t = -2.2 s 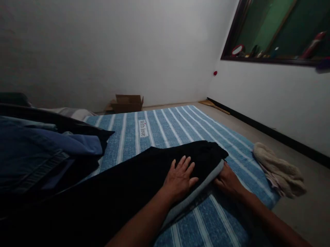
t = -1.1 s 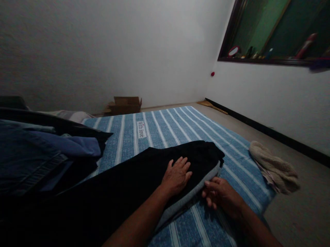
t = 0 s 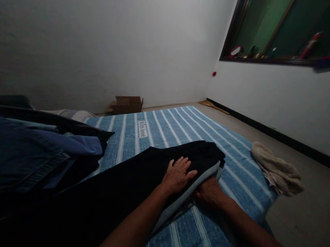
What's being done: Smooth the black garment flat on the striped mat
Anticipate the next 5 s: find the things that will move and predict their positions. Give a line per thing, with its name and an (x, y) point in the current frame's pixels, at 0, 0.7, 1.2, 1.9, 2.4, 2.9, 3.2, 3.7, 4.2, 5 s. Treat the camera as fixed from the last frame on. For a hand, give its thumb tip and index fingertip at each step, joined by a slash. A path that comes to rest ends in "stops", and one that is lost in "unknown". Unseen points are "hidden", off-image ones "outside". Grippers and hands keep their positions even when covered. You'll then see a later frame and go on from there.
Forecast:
left hand: (196, 171)/(192, 163) (199, 177)/(193, 164) unknown
right hand: (191, 186)/(186, 168) (193, 189)/(189, 170) (206, 173)/(204, 171) (203, 167)/(202, 163) (206, 166)/(203, 164) (207, 165)/(204, 163) (210, 161)/(207, 159) (212, 161)/(209, 159) (212, 162)/(210, 161) (193, 156)/(188, 153)

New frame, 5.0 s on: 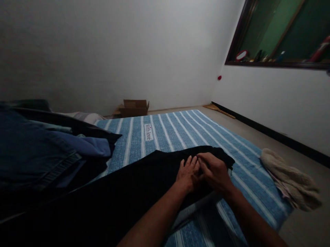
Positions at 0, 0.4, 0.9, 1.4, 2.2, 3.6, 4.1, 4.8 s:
black trousers with grey side stripe: (143, 191) (140, 195) (140, 201) (143, 204) (149, 202) (145, 208) (146, 210) (141, 212)
left hand: (205, 176)/(201, 161) (203, 176)/(201, 161) (197, 179)/(186, 163) (197, 180)/(187, 164) (196, 192)/(182, 173) (117, 239)/(116, 210) outside/(94, 225) outside/(85, 222)
right hand: (200, 161)/(194, 158) (193, 166)/(190, 161) (191, 172)/(194, 161) (193, 173)/(195, 162) (198, 176)/(194, 169) (138, 208)/(146, 181) (108, 242)/(124, 198) outside/(94, 229)

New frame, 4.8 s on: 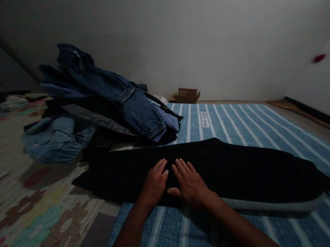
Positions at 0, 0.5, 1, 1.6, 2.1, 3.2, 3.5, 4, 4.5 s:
left hand: (165, 170)/(168, 161) (171, 170)/(170, 161) (199, 176)/(188, 158) (198, 172)/(187, 155) (194, 170)/(182, 154) (170, 166)/(155, 155) unknown
right hand: (166, 192)/(172, 167) (203, 166)/(209, 151) (208, 172)/(212, 157) (210, 175)/(211, 162) (211, 176)/(211, 162) (210, 174)/(211, 160) (210, 174)/(212, 159) (209, 173)/(212, 158) (208, 172)/(212, 158)

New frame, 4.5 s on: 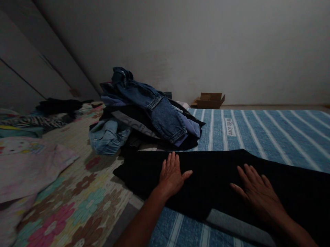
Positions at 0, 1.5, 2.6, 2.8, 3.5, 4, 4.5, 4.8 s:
left hand: (191, 170)/(177, 156) (222, 178)/(209, 158) unknown

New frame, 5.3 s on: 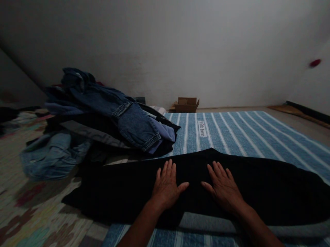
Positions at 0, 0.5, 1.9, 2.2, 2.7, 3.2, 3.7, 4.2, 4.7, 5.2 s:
left hand: (186, 182)/(174, 165) (194, 181)/(188, 165) unknown

